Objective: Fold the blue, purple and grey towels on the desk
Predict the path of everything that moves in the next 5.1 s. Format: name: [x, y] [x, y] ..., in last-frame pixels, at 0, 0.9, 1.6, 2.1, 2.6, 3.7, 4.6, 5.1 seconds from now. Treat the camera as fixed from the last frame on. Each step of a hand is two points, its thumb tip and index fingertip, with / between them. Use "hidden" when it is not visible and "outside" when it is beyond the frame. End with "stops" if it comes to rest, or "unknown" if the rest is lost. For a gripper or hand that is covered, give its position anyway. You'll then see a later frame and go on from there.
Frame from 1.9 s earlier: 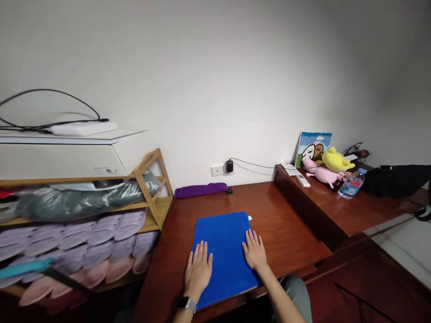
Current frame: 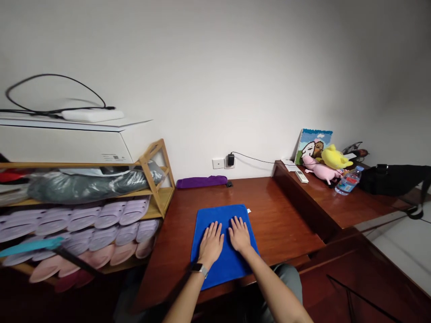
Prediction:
blue towel: [224, 241] [231, 242] [263, 217] [270, 195] stops
left hand: [220, 236]/[219, 225] [176, 241]/[173, 231] [175, 242]/[172, 232] [174, 245]/[174, 233] [175, 247]/[176, 234] [174, 242]/[172, 233] [174, 243]/[173, 233] [175, 225]/[172, 221]
right hand: [232, 228]/[233, 219] [226, 234]/[231, 224] [257, 223]/[261, 215] [263, 199]/[268, 195] [261, 197]/[266, 193] [249, 228]/[247, 221] stops

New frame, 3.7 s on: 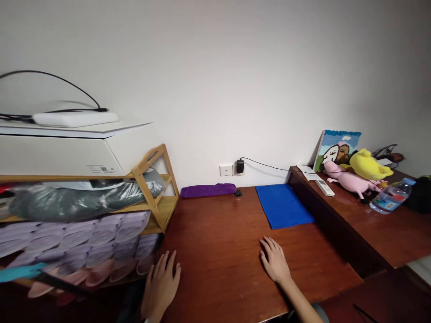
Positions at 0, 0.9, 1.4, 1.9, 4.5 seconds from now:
purple towel: [208, 190] [208, 190] [208, 190] [208, 190] [214, 256]
left hand: [175, 265]/[174, 252] [175, 266]/[174, 253] [177, 243]/[175, 236] [177, 247]/[176, 239] [218, 280]/[218, 279]
right hand: [263, 250]/[260, 240] [263, 251]/[260, 241] [263, 252]/[260, 242] [234, 195]/[235, 193] [212, 302]/[206, 305]

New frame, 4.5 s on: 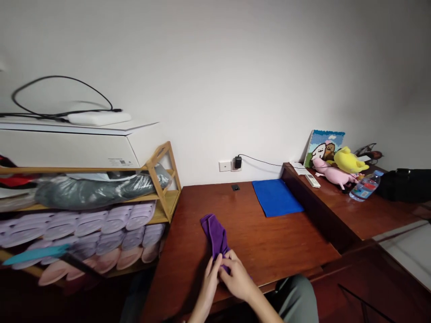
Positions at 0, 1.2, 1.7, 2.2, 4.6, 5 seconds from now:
purple towel: [216, 237] [210, 241] [235, 217] [233, 238] [231, 255] [232, 251]
left hand: [220, 255]/[220, 256] [109, 239]/[108, 242] [148, 203]/[154, 208] [161, 257]/[159, 256] [183, 220]/[184, 221] [178, 214]/[179, 213]
right hand: [216, 269]/[211, 272] [311, 200]/[306, 193] [314, 187]/[313, 182] [307, 244]/[302, 241] unknown

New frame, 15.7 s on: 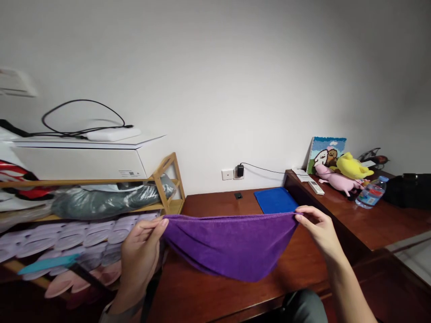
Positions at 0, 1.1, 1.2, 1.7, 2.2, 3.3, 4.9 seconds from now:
purple towel: [232, 245] [234, 268] [233, 267] [234, 257] stops
left hand: [167, 220]/[157, 225] [167, 229]/[160, 223] [187, 219]/[182, 217] [204, 218]/[203, 218] [218, 258]/[214, 243] [228, 229]/[227, 221] unknown
right hand: [295, 215]/[294, 214] [296, 216]/[295, 213] [278, 212]/[277, 210] [259, 213]/[256, 211] [250, 242]/[252, 230] [235, 225]/[236, 216] [281, 263]/[282, 251]

